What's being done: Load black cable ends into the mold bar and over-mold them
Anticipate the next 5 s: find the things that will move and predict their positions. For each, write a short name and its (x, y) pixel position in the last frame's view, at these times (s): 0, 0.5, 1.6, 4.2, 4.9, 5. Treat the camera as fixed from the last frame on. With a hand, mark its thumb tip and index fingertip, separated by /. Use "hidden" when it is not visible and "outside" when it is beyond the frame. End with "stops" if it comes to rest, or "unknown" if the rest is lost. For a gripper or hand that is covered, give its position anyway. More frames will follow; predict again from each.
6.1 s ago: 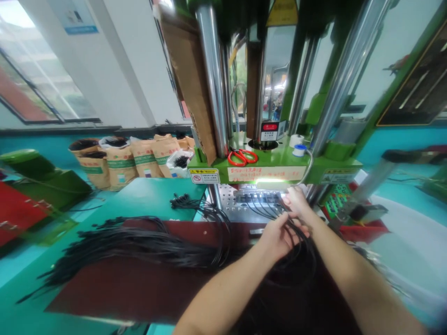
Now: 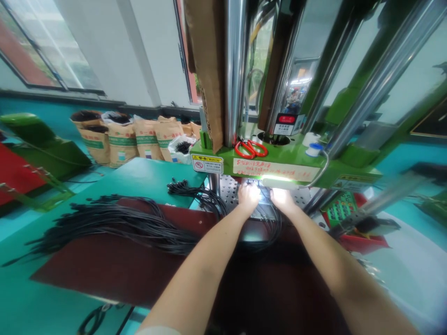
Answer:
small bunch of black cables: (270, 216) (271, 220) (269, 217) (278, 228) stops
left hand: (256, 191)/(256, 191) (263, 193)/(263, 195) (264, 191)/(263, 183) (186, 300)/(178, 283) (181, 300)/(176, 290) (180, 300)/(175, 291)
right hand: (272, 190)/(270, 188) (267, 189)/(264, 189) (263, 194)/(263, 190) outside/(334, 302) outside/(326, 306) unknown

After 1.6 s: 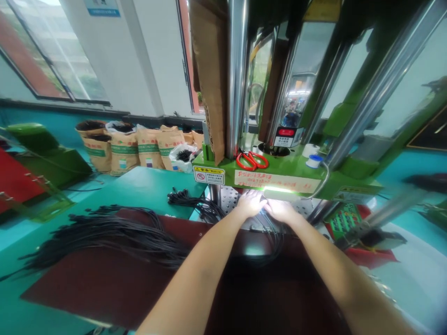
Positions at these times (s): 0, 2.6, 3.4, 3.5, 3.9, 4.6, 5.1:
small bunch of black cables: (271, 228) (281, 240) stops
left hand: (265, 201)/(264, 192) (184, 322)/(176, 301) (179, 321)/(173, 310) (178, 321)/(172, 311) (179, 324)/(172, 312) (174, 330)/(164, 305) outside/(317, 294)
right hand: (264, 204)/(265, 199) outside/(343, 324) outside/(335, 327) unknown

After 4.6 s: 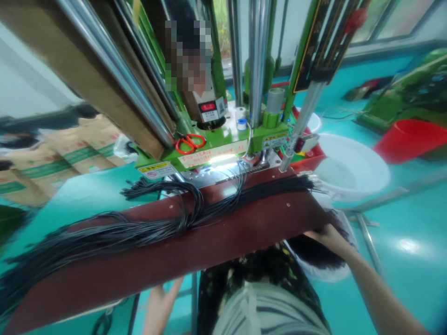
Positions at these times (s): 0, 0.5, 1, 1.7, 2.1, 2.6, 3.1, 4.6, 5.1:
small bunch of black cables: hidden hidden (268, 187) (275, 175) (279, 173) (293, 221) (299, 183) (281, 247) (289, 246)
left hand: (179, 273)/(167, 265) (273, 227)/(267, 199) (271, 192)/(268, 186) (269, 182)/(268, 182) (269, 183)/(267, 183) (293, 244)/(288, 239) (305, 186)/(304, 191) (293, 250)/(288, 257) (306, 231)/(303, 240)
right hand: (305, 227)/(303, 219) (332, 215)/(324, 202) (338, 216)/(333, 204) (294, 212)/(285, 206) (302, 196)/(295, 185) (291, 193)/(278, 191) (307, 186)/(297, 182) (279, 222)/(263, 210) (276, 218)/(257, 212)

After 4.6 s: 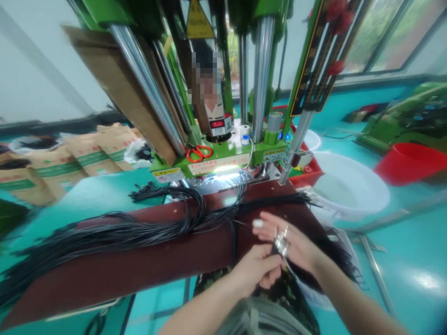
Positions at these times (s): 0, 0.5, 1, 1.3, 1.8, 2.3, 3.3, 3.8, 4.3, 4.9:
metal mold bar: (243, 184) (243, 184) (242, 183) (239, 186) (265, 205) (269, 203) (268, 204) (268, 204) (264, 206) (264, 208)
small bunch of black cables: (275, 253) (283, 253) (246, 217) (254, 224) (259, 234) (265, 233) (262, 230) (260, 233) stops
left hand: (286, 256)/(282, 264) (298, 238)/(296, 248) (255, 204)/(254, 212) (262, 210)/(259, 215) (273, 223)/(268, 224) (280, 227)/(274, 227) (276, 222)/(266, 228) (264, 216)/(260, 222) (269, 219)/(263, 227) (263, 213)/(257, 221)
right hand: (274, 228)/(260, 217) (271, 223)/(254, 218) (264, 181)/(258, 176) (265, 185)/(259, 183) (279, 227)/(279, 232) (282, 220)/(275, 222) (282, 222)/(275, 213) (283, 220)/(277, 214) (279, 224)/(273, 216) (280, 223)/(273, 218)

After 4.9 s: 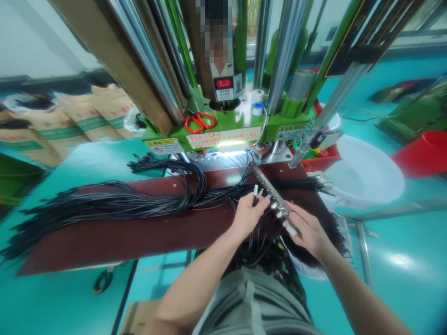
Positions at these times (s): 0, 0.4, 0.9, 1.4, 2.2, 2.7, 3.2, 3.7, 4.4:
metal mold bar: (273, 194) (272, 194) (274, 195) (267, 198) (269, 200) (274, 199) (302, 203) (274, 178) (249, 175)
small bunch of black cables: (264, 221) (264, 223) (262, 224) (261, 227) (262, 225) (263, 224) (278, 223) (267, 203) (257, 196)
left hand: (271, 199)/(263, 205) (270, 197)/(261, 205) (254, 187)/(255, 198) (264, 194)/(256, 205) (256, 186)/(247, 203) (254, 182)/(255, 200) (262, 195)/(261, 185) (248, 201)/(249, 183) (228, 158)/(224, 156)
right hand: (289, 211)/(280, 203) (287, 213)/(279, 204) (289, 211)/(282, 203) (286, 217)/(277, 205) (289, 215)/(278, 205) (293, 219)/(283, 207) (320, 221)/(307, 211) (289, 180)/(283, 177) (263, 164)/(261, 167)

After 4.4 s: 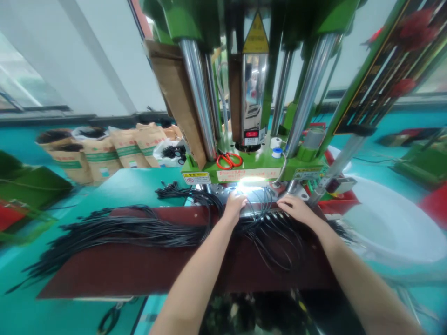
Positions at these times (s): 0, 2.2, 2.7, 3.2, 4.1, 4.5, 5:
metal mold bar: hidden (250, 178) (250, 175) (250, 173) (244, 193) (254, 189) (265, 200)
small bunch of black cables: (264, 200) (259, 192) (253, 189) (264, 197) (253, 256) (214, 266) (178, 195)
left hand: (247, 194)/(243, 191) (259, 192)/(253, 191) (257, 188)/(253, 186) (265, 190)/(270, 189) (257, 249)/(256, 262) (237, 270)/(229, 288) (171, 186)/(168, 189)
right hand: (280, 203)/(277, 205) (303, 200)/(297, 194) unknown

